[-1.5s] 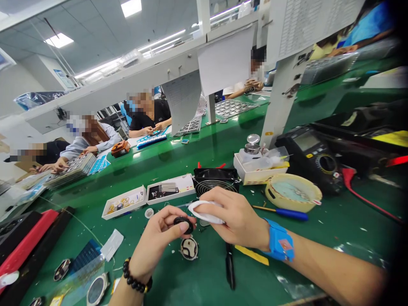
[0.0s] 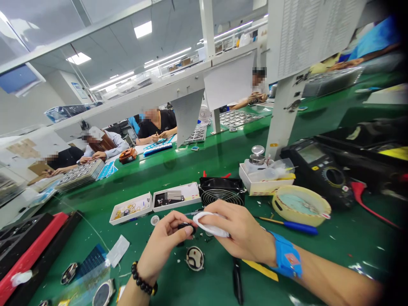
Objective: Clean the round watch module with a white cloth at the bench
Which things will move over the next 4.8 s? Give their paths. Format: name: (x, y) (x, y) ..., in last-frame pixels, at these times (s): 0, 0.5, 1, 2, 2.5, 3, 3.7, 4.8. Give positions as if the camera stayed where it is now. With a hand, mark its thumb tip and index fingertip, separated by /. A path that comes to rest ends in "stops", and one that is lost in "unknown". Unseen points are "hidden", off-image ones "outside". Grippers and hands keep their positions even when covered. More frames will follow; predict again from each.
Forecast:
round black watch module: (186, 229) (186, 229) (178, 229) (174, 216) (172, 218) (176, 219) (179, 223) (179, 220)
left hand: (194, 228)/(191, 225) (193, 229)/(190, 225) (186, 223)/(181, 223) (185, 221)/(181, 210) (180, 218)/(180, 210) (185, 221)/(180, 216) (188, 223)/(180, 221) (189, 223)/(184, 221)
right hand: (213, 226)/(199, 223) (215, 230)/(199, 224) (212, 233)/(199, 226) (212, 232)/(199, 224) (211, 231)/(198, 223) (218, 225)/(207, 225) (209, 226)/(204, 222) (209, 227)/(200, 220)

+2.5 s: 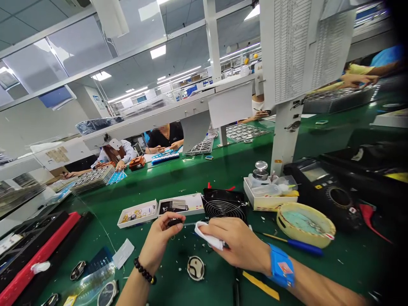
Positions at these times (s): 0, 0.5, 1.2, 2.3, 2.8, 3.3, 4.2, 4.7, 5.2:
round black watch module: (175, 224) (178, 225) (181, 228) (182, 226) (183, 228) (184, 229) (186, 233) (187, 233) (189, 238)
white cleaning cloth: (209, 235) (214, 228) (214, 231) (214, 232) (212, 234) (210, 233) (208, 235) stops
left hand: (183, 224)/(183, 217) (187, 227)/(183, 223) (190, 229)/(182, 227) (190, 229)/(186, 227) (191, 230)/(189, 229) (190, 227)/(191, 230) (192, 231)/(194, 227) (193, 232)/(194, 228) (196, 237)/(197, 233)
right hand: (211, 239)/(198, 230) (217, 233)/(207, 232) (209, 233)/(204, 229) (209, 235)/(201, 227) (214, 234)/(199, 227) (216, 234)/(197, 224) (217, 235)/(195, 224) stops

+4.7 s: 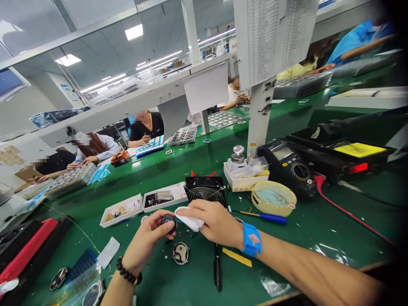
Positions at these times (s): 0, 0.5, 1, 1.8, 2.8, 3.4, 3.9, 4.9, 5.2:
round black watch module: (169, 224) (172, 228) (173, 228) (171, 224) (175, 230) (172, 224) stops
left hand: (174, 222)/(177, 218) (178, 226)/(180, 223) (179, 228)/(181, 223) (175, 222)/(177, 219) (181, 230)/(182, 227) (177, 221)/(177, 218) (177, 224)/(174, 221) (176, 224)/(171, 221) (175, 224)/(170, 220)
right hand: (199, 221)/(177, 214) (198, 222)/(176, 215) (197, 224)/(176, 219) (198, 225)/(178, 217) (195, 229)/(176, 221) (196, 225)/(178, 216) (195, 222)/(179, 211) stops

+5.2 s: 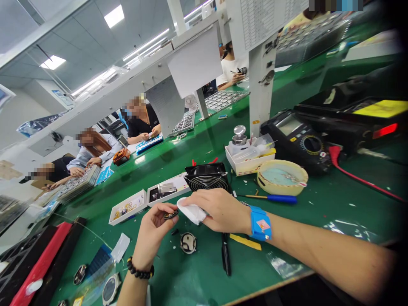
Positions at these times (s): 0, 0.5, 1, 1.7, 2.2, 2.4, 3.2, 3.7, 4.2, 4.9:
round black watch module: (171, 216) (172, 216) (171, 216) (171, 215) (171, 214) (172, 216) (171, 214) (170, 215) (167, 212) (164, 210)
left hand: (177, 217)/(172, 214) (177, 217)/(170, 215) (177, 217)/(171, 215) (177, 216)/(171, 215) (178, 215)/(175, 212) (179, 216)/(175, 213) (177, 216)/(172, 214) (179, 216)/(173, 213) (174, 213)/(170, 211) (169, 210)/(162, 214)
right hand: (198, 212)/(182, 205) (198, 213)/(182, 205) (198, 213)/(183, 206) (200, 214)/(193, 213) (199, 213)/(184, 211) (199, 210)/(181, 209) (197, 213)/(181, 210) (196, 215)/(180, 211) stops

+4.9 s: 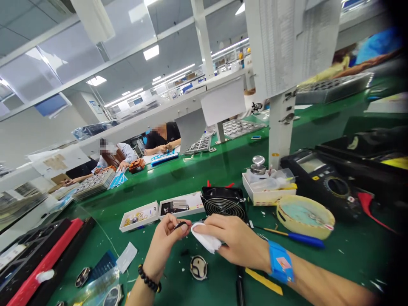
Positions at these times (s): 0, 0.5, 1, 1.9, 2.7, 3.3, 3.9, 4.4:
round black watch module: (181, 225) (176, 232) (176, 234) (175, 237) (176, 234) hidden hidden hidden
white cleaning cloth: (206, 239) (206, 243) (205, 243) (206, 246) (198, 236) (190, 237) (196, 244) (200, 249)
left hand: (187, 226)/(178, 229) (187, 228)/(174, 232) (189, 232)/(175, 233) (191, 234)/(186, 223) (190, 230)/(187, 237) (180, 223)/(177, 233) (185, 230)/(182, 238) (190, 237)/(186, 244)
right hand: (218, 243)/(194, 232) (220, 246)/(194, 234) (220, 248)/(193, 238) (215, 248)/(193, 237) (212, 241)/(190, 226) (206, 243)/(206, 244) (206, 242)/(213, 247) (211, 246)/(208, 249)

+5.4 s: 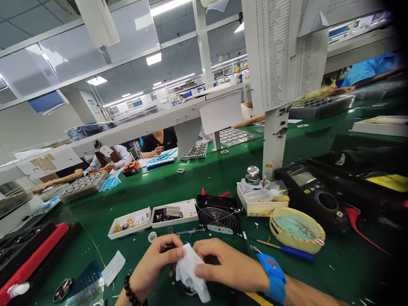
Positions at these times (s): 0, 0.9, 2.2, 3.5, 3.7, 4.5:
white cleaning cloth: (192, 272) (193, 272) (191, 270) (192, 269) (194, 267) (194, 261)
left hand: (185, 250)/(181, 258) (187, 246)/(181, 254) (182, 242)/(176, 252) (190, 255)/(187, 257) (192, 264)/(188, 255) (187, 253)/(183, 255)
right hand: (195, 275)/(201, 275) (197, 265)/(209, 269) (197, 266)/(205, 269) (195, 261)/(195, 268) (197, 255)/(196, 262) (200, 248)/(203, 259)

